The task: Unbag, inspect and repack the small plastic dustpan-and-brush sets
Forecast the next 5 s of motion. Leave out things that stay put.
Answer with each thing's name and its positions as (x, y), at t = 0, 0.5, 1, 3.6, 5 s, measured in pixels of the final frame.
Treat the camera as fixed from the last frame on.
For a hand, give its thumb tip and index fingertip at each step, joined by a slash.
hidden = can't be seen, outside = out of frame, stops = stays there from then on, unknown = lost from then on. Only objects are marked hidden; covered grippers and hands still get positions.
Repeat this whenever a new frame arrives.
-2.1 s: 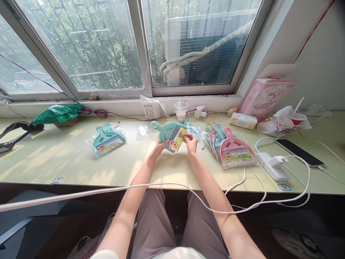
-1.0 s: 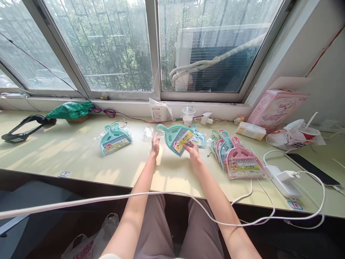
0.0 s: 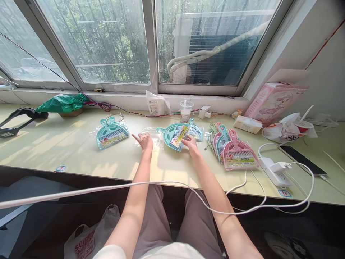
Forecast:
teal dustpan and brush set: (175, 135) (175, 138) (172, 137) (182, 131) (181, 130)
clear plastic bag: (149, 137) (144, 137) (154, 127) (181, 128) (182, 129)
left hand: (151, 137)/(152, 135) (150, 139)/(154, 139) (161, 135)/(164, 133) unknown
right hand: (180, 139)/(183, 136) (181, 141)/(182, 138) (177, 141)/(179, 137) (191, 134)/(190, 134) (183, 136)/(186, 134)

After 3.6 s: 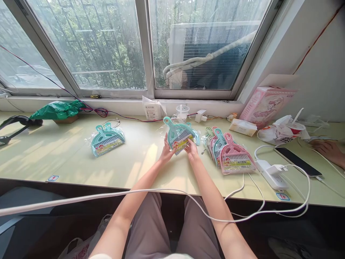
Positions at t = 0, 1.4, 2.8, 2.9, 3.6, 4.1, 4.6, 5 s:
teal dustpan and brush set: (179, 135) (178, 135) (165, 141) (166, 141) (170, 139) (170, 135) (222, 120) (214, 134)
clear plastic bag: (178, 133) (178, 134) (165, 141) (166, 141) (170, 139) (170, 135) (222, 119) (214, 134)
bagged blue dustpan set: (195, 136) (195, 136) (195, 136) (195, 136) (195, 136) (195, 136) (195, 136) (189, 139)
right hand: (187, 139)/(187, 139) (180, 141)/(183, 139) (175, 141)/(176, 142) (176, 141)/(176, 142) (180, 142)/(183, 137) (180, 141)/(183, 137) (221, 135)/(224, 133) (225, 148)/(224, 143)

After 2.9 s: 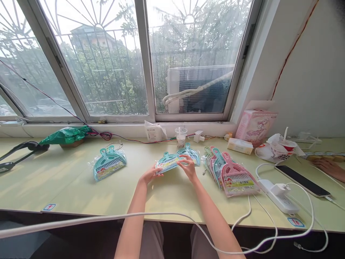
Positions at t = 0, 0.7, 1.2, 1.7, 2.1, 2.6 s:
teal dustpan and brush set: (168, 163) (172, 160) (172, 156) (219, 141) (212, 154) (182, 171)
clear plastic bag: (168, 163) (172, 160) (172, 156) (218, 139) (212, 154) (182, 171)
left hand: (164, 168)/(163, 163) (167, 170)/(162, 154) (166, 161)/(159, 155) (182, 171)/(180, 158) (182, 163)/(182, 164) (174, 169)/(173, 164)
right hand: (177, 161)/(178, 163) (181, 163)/(184, 158) (181, 162)/(184, 157) (219, 155)/(222, 153) (224, 168)/(223, 162) (193, 175)/(192, 168)

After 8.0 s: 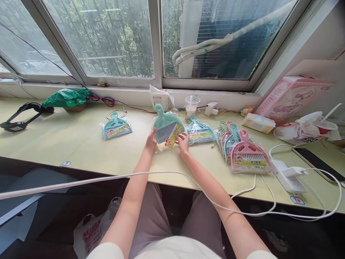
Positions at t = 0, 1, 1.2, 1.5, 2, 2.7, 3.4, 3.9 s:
teal dustpan: (167, 126) (161, 139) (163, 144) (168, 136) (167, 132) (146, 123) (176, 131) hidden
small teal brush: (166, 129) (161, 139) (163, 144) (169, 136) (169, 132) (146, 123) (178, 130) (181, 139)
colourful paper label card: (173, 136) (171, 141) (174, 142) (181, 135) (180, 135) (176, 149) stops
clear plastic bag: (165, 124) (154, 131) (155, 134) (128, 131) (131, 132) stops
right hand: (176, 135)/(181, 134) (171, 137)/(171, 135) (172, 137)/(171, 135) (179, 132)/(179, 131) (180, 132)/(180, 131) (170, 138)/(168, 128) (174, 133)/(175, 130) (180, 129)/(184, 133)

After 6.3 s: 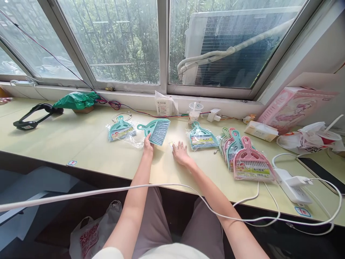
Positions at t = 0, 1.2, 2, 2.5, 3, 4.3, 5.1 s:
teal dustpan: (155, 131) (173, 133) (171, 134) (174, 135) (175, 134) (169, 141) (173, 138)
small teal brush: (156, 131) (173, 133) (171, 134) (174, 134) (175, 134) (169, 141) (173, 137)
colourful paper label card: (175, 147) (179, 140) (175, 140) (178, 139) (179, 138) (175, 143) (178, 141)
clear plastic bag: (136, 137) (136, 137) (136, 137) (139, 136) (154, 144) (141, 138) (166, 128)
left hand: (150, 130)/(151, 130) (173, 139)/(172, 132) (171, 142)/(170, 133) (157, 134)/(153, 130) (156, 138)/(155, 134) (148, 136)/(149, 134) (164, 136)/(168, 132)
right hand: (173, 150)/(172, 145) (181, 136)/(185, 135) (178, 138)/(178, 137) (179, 139)/(181, 137) (181, 138)/(183, 136) (174, 143)/(176, 141) (175, 140)/(178, 139)

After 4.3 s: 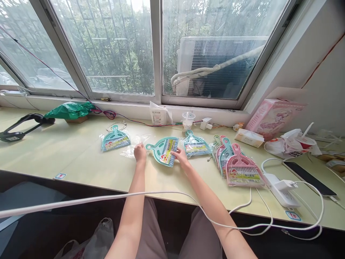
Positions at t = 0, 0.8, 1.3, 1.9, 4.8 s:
teal dustpan: (164, 150) (168, 147) (169, 144) (173, 141) (173, 140)
small teal brush: (164, 150) (168, 146) (169, 143) (172, 140) (173, 139)
colourful paper label card: (169, 152) (171, 150) (172, 148) (177, 146) (179, 147)
clear plastic bag: (136, 147) (160, 138) (165, 134) (172, 138) (173, 138)
left hand: (143, 145)/(144, 143) (159, 145)/(163, 141) (158, 141)/(148, 132) (170, 147)/(170, 145) (173, 149)/(168, 139)
right hand: (169, 151)/(171, 149) (170, 149)/(173, 148) (173, 148)/(175, 146) (175, 147)/(178, 147) (178, 147)/(180, 142)

